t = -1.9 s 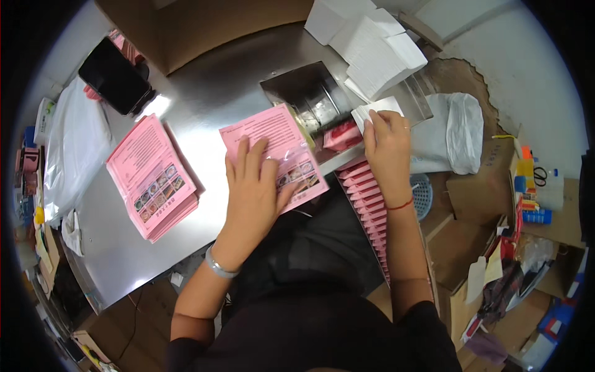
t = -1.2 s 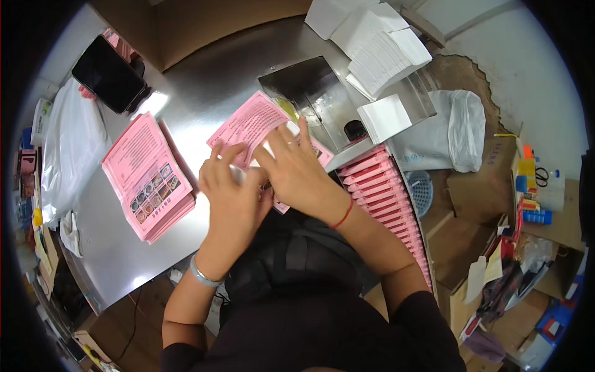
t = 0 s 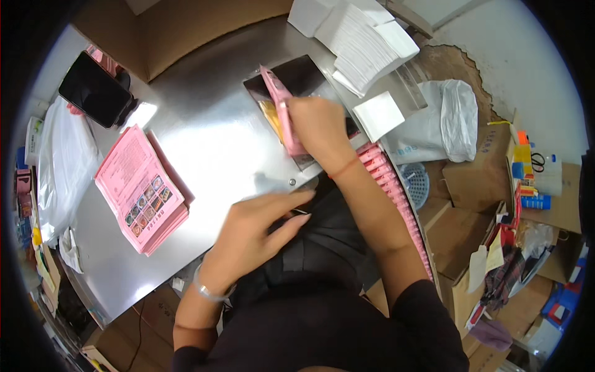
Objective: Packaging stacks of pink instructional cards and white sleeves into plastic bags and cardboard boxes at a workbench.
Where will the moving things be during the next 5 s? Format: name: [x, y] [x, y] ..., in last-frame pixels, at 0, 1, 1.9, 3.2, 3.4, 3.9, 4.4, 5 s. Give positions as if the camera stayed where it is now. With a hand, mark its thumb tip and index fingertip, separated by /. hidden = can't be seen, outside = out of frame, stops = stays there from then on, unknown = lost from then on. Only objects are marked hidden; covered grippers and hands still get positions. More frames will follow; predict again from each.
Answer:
pink printed sleeve: [139, 188] [139, 176] [261, 158] [269, 159] [273, 156] [316, 111] [316, 111] hidden
pink printed sleeve: hidden hidden [135, 185] [135, 185] [135, 185] [134, 180] [259, 161] [255, 159]
small stack of white napkins: [378, 115] [426, 38] [392, 40] hidden hidden hidden hidden hidden
long stack of white napkins: [374, 57] [374, 57] [363, 66] [360, 95] stops
folded white napkin: hidden hidden hidden [352, 101] [277, 158] hidden hidden hidden
folded white napkin: hidden hidden hidden hidden hidden [377, 60] [389, 71] [258, 153]
left hand: [283, 214]/[291, 183] [152, 198]/[136, 184] [276, 188]/[256, 173] [255, 193]/[252, 159] [259, 182]/[269, 138] [165, 183]/[133, 169] [262, 184]/[257, 162] [265, 191]/[265, 165]
right hand: [284, 117]/[293, 115] [405, 43]/[412, 33] [384, 51]/[382, 43] [334, 125]/[327, 101] [279, 166]/[267, 156] [368, 60]/[373, 53] [390, 84]/[390, 65] [358, 103]/[355, 89]

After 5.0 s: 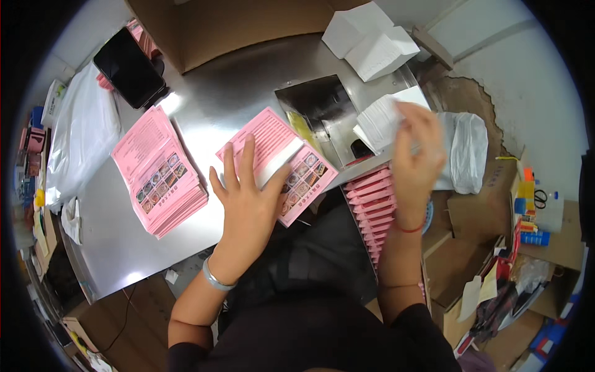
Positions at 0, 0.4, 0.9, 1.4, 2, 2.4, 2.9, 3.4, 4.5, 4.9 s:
pink printed sleeve: [276, 166] [284, 160] [293, 149] [340, 127] hidden hidden hidden hidden hidden hidden
pink printed sleeve: [155, 167] [155, 167] [155, 167] [163, 162] [271, 167] [272, 163] [293, 174] [304, 132] hidden hidden
pink printed sleeve: hidden hidden hidden hidden [151, 174] [151, 174] [151, 174] [151, 174] [290, 174] [263, 161]
folded white napkin: hidden hidden hidden [401, 106] [282, 182] hidden hidden hidden hidden hidden
folded white napkin: hidden hidden hidden hidden hidden [393, 114] [386, 132] hidden hidden hidden
folded white napkin: hidden hidden hidden hidden hidden hidden hidden hidden [411, 128] [275, 177]
left hand: [280, 198]/[285, 174] [290, 194]/[275, 160] [304, 204]/[326, 167] [174, 174]/[162, 169] [258, 198]/[256, 175] [292, 183]/[276, 150] [279, 204]/[282, 173] [249, 165]/[229, 131] [291, 205]/[286, 173] [276, 201]/[278, 179]
right hand: [380, 128]/[378, 114] [403, 119]/[405, 105] [299, 158]/[290, 150] [390, 116]/[393, 109] [289, 190]/[271, 174] [384, 116]/[389, 109] [389, 138]/[392, 116] [300, 137]/[306, 131] [389, 138]/[394, 116] [299, 164]/[291, 146]

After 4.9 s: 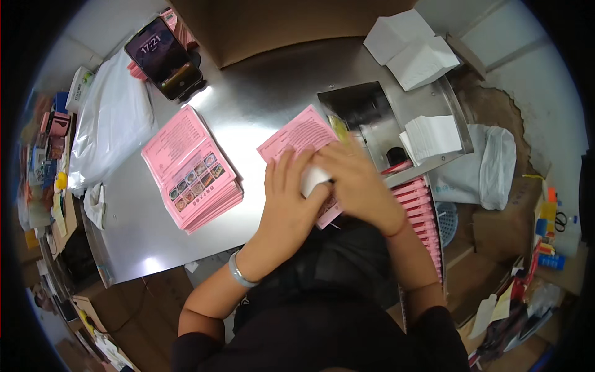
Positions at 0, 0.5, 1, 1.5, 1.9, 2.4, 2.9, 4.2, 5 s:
pink printed sleeve: [305, 163] [314, 162] [334, 153] [379, 137] [379, 137] hidden hidden hidden hidden
pink printed sleeve: [188, 164] [188, 164] [188, 164] [200, 153] [312, 161] [304, 163] [325, 170] hidden hidden
pink printed sleeve: hidden hidden hidden hidden [185, 171] [185, 171] [185, 171] [315, 173] [304, 158]
folded white napkin: hidden hidden hidden [422, 132] [318, 210] hidden hidden hidden hidden
folded white napkin: hidden hidden hidden hidden hidden [417, 130] [320, 213] hidden hidden
folded white napkin: hidden hidden hidden hidden hidden hidden hidden [408, 123] [305, 146]
left hand: [313, 203]/[318, 182] [324, 198]/[313, 157] [339, 204]/[360, 170] [217, 172]/[200, 163] [297, 198]/[299, 172] [323, 189]/[307, 149] [299, 193]/[308, 164] [288, 178]/[280, 161] [290, 198]/[292, 168]
right hand: [339, 169]/[333, 151] [427, 145]/[428, 132] [329, 163]/[327, 158] [421, 135]/[425, 129] [348, 208]/[336, 191] [411, 139]/[416, 131] [336, 206]/[327, 191] [378, 135]/[385, 135] [316, 161]/[303, 150]

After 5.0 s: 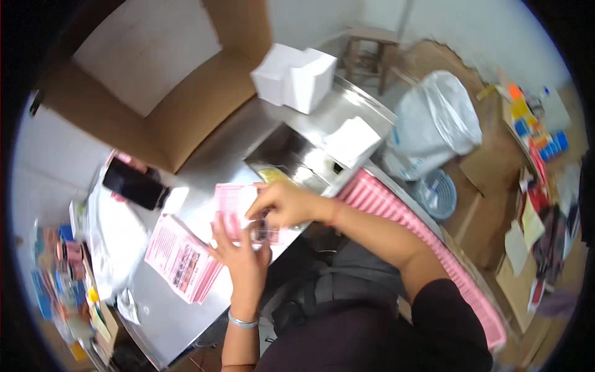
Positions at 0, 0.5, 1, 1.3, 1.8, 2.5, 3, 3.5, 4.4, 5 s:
pink printed sleeve: [248, 214] [248, 212] [273, 215] [278, 171] [290, 170] hidden hidden hidden hidden hidden
stack of pink printed sleeves: [183, 259] [183, 259] [183, 259] [183, 259] [159, 283] [146, 305] stops
folded white napkin: hidden [303, 72] [286, 209] hidden hidden hidden hidden hidden hidden hidden
clear plastic bag: hidden hidden hidden [106, 243] [108, 241] [102, 253] [166, 256] [194, 275] [257, 235] [211, 234]
left hand: [266, 247]/[253, 224] [275, 234]/[248, 219] [282, 235]/[276, 209] [157, 236]/[151, 228] [88, 247]/[90, 247] [146, 250]/[141, 246] [204, 248]/[203, 248] [238, 260]/[222, 251] [190, 296]/[193, 288] [174, 290]/[164, 287]
right hand: [262, 211]/[248, 208] [299, 76]/[298, 72] [286, 218]/[276, 212] [290, 168]/[294, 164] [211, 315]/[172, 296] [166, 229]/[169, 239] [227, 242]/[256, 238] [253, 251]/[232, 242] [352, 157]/[340, 148] [268, 191]/[269, 186]

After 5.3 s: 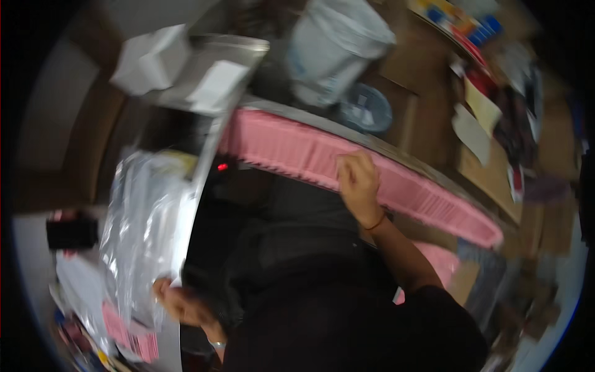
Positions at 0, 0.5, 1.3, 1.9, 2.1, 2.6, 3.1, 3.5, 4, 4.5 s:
row of pink packets: [321, 156] [321, 156] [320, 168] [332, 172] [328, 178] [334, 195] [328, 230] [251, 269] [226, 274] [223, 260]
left hand: [178, 280]/[183, 277] [372, 232]/[375, 220] [354, 191]/[340, 161] [289, 148]/[261, 131] [301, 158]/[268, 124] [304, 172]/[281, 128] [275, 233]/[224, 199] [204, 342]/[170, 355] [182, 340]/[155, 323] [184, 342]/[156, 350]
right hand: [342, 168]/[342, 163] [404, 200]/[434, 198] [407, 193]/[441, 195] [415, 199]/[442, 197] [403, 195]/[439, 192] [396, 201]/[435, 197] [398, 241]/[441, 221] [242, 239]/[235, 142] [207, 225]/[194, 162] [227, 160]/[223, 125]

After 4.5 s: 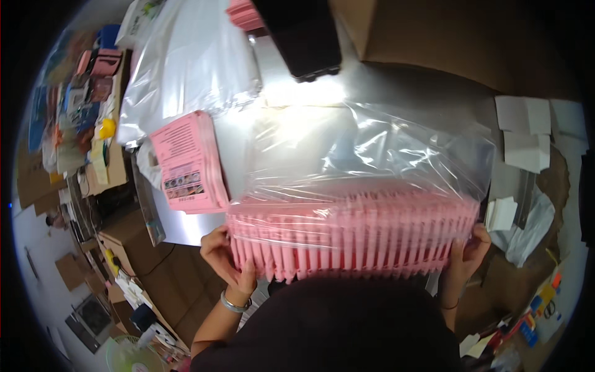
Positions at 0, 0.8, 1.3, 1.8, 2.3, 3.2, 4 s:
clear plastic bag: [358, 181] [351, 205] [351, 198] [363, 184] stops
row of pink packets: [351, 237] [349, 236] [350, 203] [360, 156] stops
row of pink packets: [422, 362] [422, 362] [422, 362] [422, 362] [422, 362] [394, 338] [429, 307]
left hand: [253, 264]/[201, 231] [243, 269]/[218, 236] [256, 244]/[212, 196] [242, 241]/[215, 248] [343, 253]/[337, 254] [406, 316]/[420, 308] [381, 325]/[393, 330]
right hand: [456, 242]/[476, 221] [465, 243]/[475, 223] [452, 227]/[476, 187] [457, 214]/[466, 210] [472, 295]/[475, 293] outside [413, 332]/[413, 347]

